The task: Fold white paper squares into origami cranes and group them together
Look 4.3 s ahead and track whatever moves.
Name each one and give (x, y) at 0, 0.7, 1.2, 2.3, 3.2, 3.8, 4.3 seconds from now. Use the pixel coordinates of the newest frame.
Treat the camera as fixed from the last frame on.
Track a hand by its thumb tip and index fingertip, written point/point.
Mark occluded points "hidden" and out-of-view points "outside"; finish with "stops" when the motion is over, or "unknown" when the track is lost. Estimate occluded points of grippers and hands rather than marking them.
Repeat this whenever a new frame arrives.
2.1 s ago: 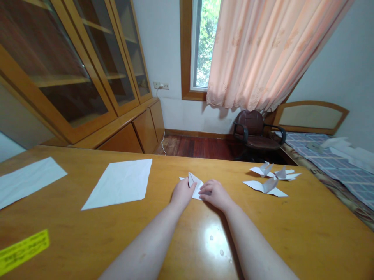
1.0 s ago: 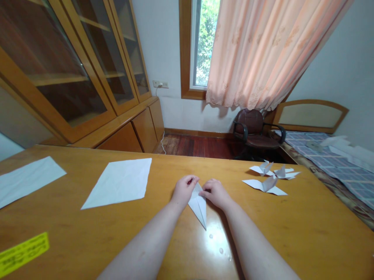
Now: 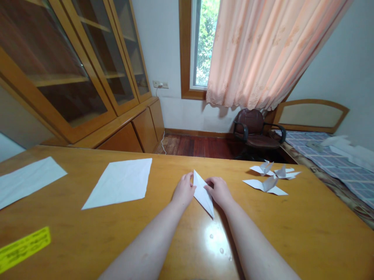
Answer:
partly folded white origami paper: (202, 193) (202, 192) (202, 194) (200, 191) (200, 188) (202, 184) (201, 182)
left hand: (193, 187)/(194, 174) (197, 188)/(194, 176) (197, 185)/(197, 184) (194, 185)/(198, 176) (196, 184)/(196, 173) (198, 190)/(201, 185) (194, 187)/(200, 185)
right hand: (206, 186)/(205, 184) (205, 187)/(205, 184) (205, 185)/(207, 187) (207, 184)/(207, 180) (208, 182)/(211, 178) (212, 183)/(211, 180) (210, 184)/(209, 172)

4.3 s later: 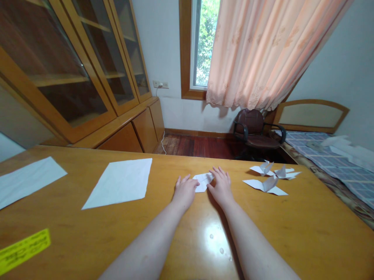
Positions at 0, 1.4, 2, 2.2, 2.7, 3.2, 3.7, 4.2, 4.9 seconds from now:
left hand: (194, 187)/(200, 185) (197, 185)/(199, 186) (196, 186)/(195, 188) (195, 186)/(195, 186) (196, 188)/(201, 187) (200, 193)/(205, 184) (199, 191)/(203, 185) (201, 190)/(198, 178) (195, 190)/(198, 178)
right hand: (210, 184)/(209, 172) (205, 185)/(204, 184) (205, 185)/(206, 187) (205, 185)/(207, 187) (207, 185)/(207, 185) (211, 183)/(206, 179) (212, 183)/(208, 181) (206, 188)/(205, 178) (206, 187)/(201, 181)

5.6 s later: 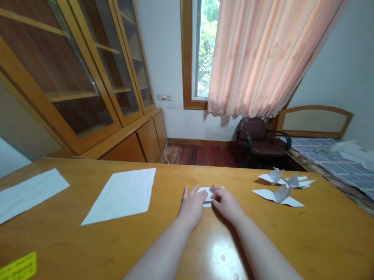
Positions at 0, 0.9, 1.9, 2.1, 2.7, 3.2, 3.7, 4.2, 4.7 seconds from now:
partly folded white origami paper: (207, 197) (206, 194) (207, 199) (207, 199) (205, 198) (205, 197) (204, 203) stops
left hand: (201, 200)/(210, 195) (209, 202)/(209, 203) (205, 200)/(209, 200) (207, 202)/(212, 199) (203, 199)/(202, 197) (202, 199)/(199, 192) (202, 195)/(197, 194) (202, 196)/(199, 197) (206, 198)/(204, 195)
right hand: (215, 200)/(211, 201) (212, 200)/(212, 203) (212, 199)/(208, 195) (210, 199)/(206, 196) (209, 200)/(206, 199) (211, 202)/(208, 196) (209, 208)/(208, 201) stops

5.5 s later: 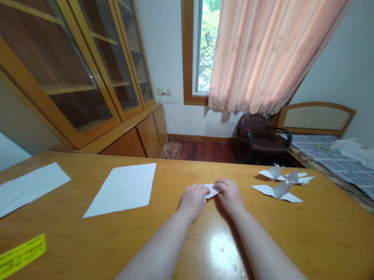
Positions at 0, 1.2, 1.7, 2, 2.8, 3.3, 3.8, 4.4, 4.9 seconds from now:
left hand: (204, 197)/(209, 196) (207, 198)/(207, 196) (206, 195)/(208, 192) (204, 195)/(203, 182) (199, 194)/(204, 181) (198, 195)/(207, 184) stops
right hand: (219, 189)/(213, 189) (212, 196)/(210, 196) (210, 194)/(210, 197) (212, 193)/(215, 194) (214, 189)/(215, 185) (214, 189)/(211, 182) (214, 189)/(211, 183) (218, 185)/(216, 181) (216, 184)/(216, 181)

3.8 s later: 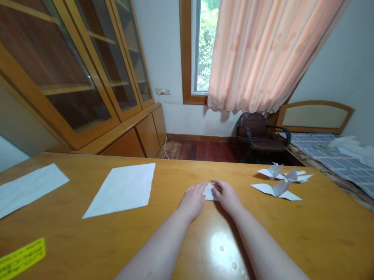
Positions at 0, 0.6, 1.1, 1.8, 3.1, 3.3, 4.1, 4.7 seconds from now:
left hand: (204, 196)/(208, 183) (204, 196)/(210, 183) (205, 196)/(209, 183) (205, 196)/(205, 188) (204, 195)/(206, 189) (205, 195)/(206, 190) (204, 194)/(203, 184) (204, 195)/(202, 185)
right hand: (214, 189)/(211, 182) (217, 184)/(215, 181) (215, 183)/(215, 180) (212, 190)/(210, 187) (210, 191)/(208, 192) (210, 193)/(206, 190) (213, 188)/(212, 186) (211, 196)/(209, 181)

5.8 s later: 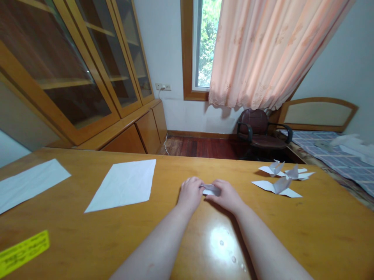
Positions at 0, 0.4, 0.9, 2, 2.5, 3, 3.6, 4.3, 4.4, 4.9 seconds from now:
partly folded white origami paper: (209, 189) (207, 189) (208, 191) (211, 189) (209, 191) (207, 189) (209, 189) (202, 183) (202, 184) (205, 185)
left hand: (203, 188)/(204, 188) (204, 186)/(202, 187) (208, 191)/(204, 191) (210, 193)/(212, 183) (206, 193)/(210, 180) (207, 191)/(210, 186) (213, 200)/(213, 180) (204, 188)/(194, 175) (204, 187)/(195, 174) (205, 190)/(200, 176)
right hand: (206, 197)/(210, 192) (209, 192)/(214, 195) (210, 192)/(215, 196) (215, 185)/(217, 186) (213, 186)/(210, 186) (209, 190)/(206, 189) (208, 193)/(206, 180) (210, 189)/(205, 180) (209, 190)/(203, 181) (211, 190)/(209, 178)

